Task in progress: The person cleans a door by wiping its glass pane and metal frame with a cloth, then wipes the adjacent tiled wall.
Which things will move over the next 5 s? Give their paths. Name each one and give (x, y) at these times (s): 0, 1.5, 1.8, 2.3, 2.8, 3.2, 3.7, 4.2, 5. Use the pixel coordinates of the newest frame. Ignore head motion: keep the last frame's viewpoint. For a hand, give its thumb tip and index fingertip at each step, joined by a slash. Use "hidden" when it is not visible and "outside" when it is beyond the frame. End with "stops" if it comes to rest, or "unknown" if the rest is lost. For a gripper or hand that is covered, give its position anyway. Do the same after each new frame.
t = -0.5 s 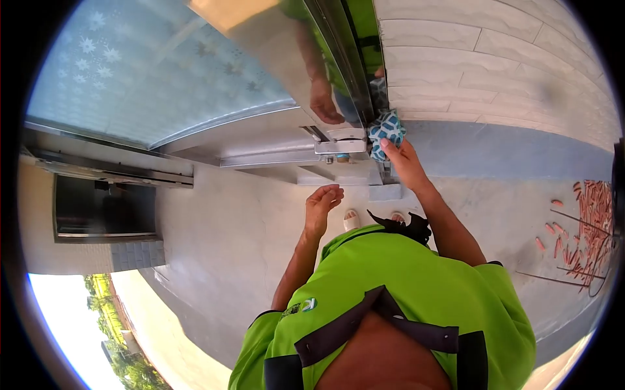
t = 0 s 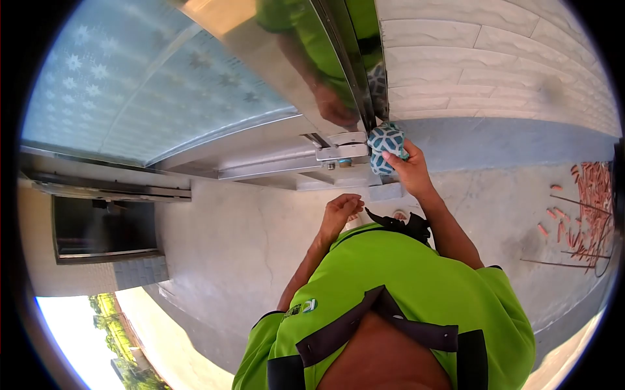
teal and white patterned cloth: (387, 147) (389, 136) (390, 131) (388, 118) (379, 109) (379, 112) (351, 54) outside hidden
left hand: (354, 200)/(360, 197) (346, 198)/(352, 195) (349, 200)/(355, 197) (348, 204)/(355, 200) (358, 203)/(364, 200) (368, 205)/(374, 200) (368, 213)/(372, 209) (359, 214)/(365, 210) (351, 219)/(358, 217)
right hand: (385, 151)/(384, 145) (387, 142)/(383, 139) (389, 136)/(385, 136) (383, 129)/(380, 120) (373, 142)/(365, 119) (373, 148)/(363, 128) (345, 106)/(321, 55) outside unknown

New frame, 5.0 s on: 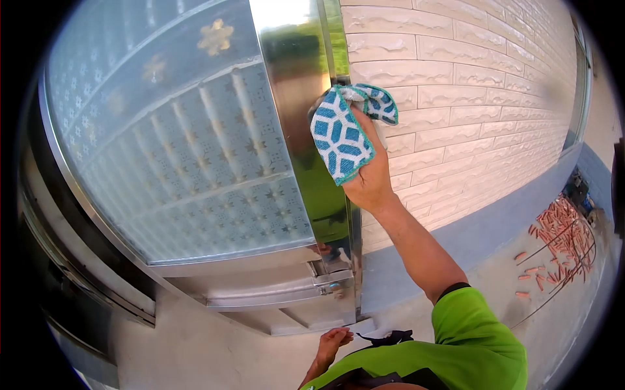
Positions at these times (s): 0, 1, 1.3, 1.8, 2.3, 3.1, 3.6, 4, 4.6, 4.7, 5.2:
teal and white patterned cloth: (350, 129) (369, 148) (367, 143) (368, 195) (368, 245) (348, 11) outside (451, 51) (409, 50) (385, 51) (380, 32)
left hand: (343, 331)/(348, 330) (366, 306)/(368, 305) (375, 302)/(377, 301) (376, 302)/(378, 301) (369, 303)/(372, 302) (346, 296)/(351, 296) (344, 296)/(348, 297) (352, 298)/(357, 300) (353, 299)/(359, 301) (357, 295)/(361, 298) (352, 299)/(359, 301)
right hand: (332, 149)/(343, 107) (363, 180)/(352, 144) (364, 174)/(355, 138) (369, 212)/(359, 193) (368, 259)/(359, 244) (341, 10)/outside (363, 7)/outside (430, 57)/(439, 36) (398, 68)/(397, 38) (384, 67)/(382, 37) (379, 49)/(372, 16)

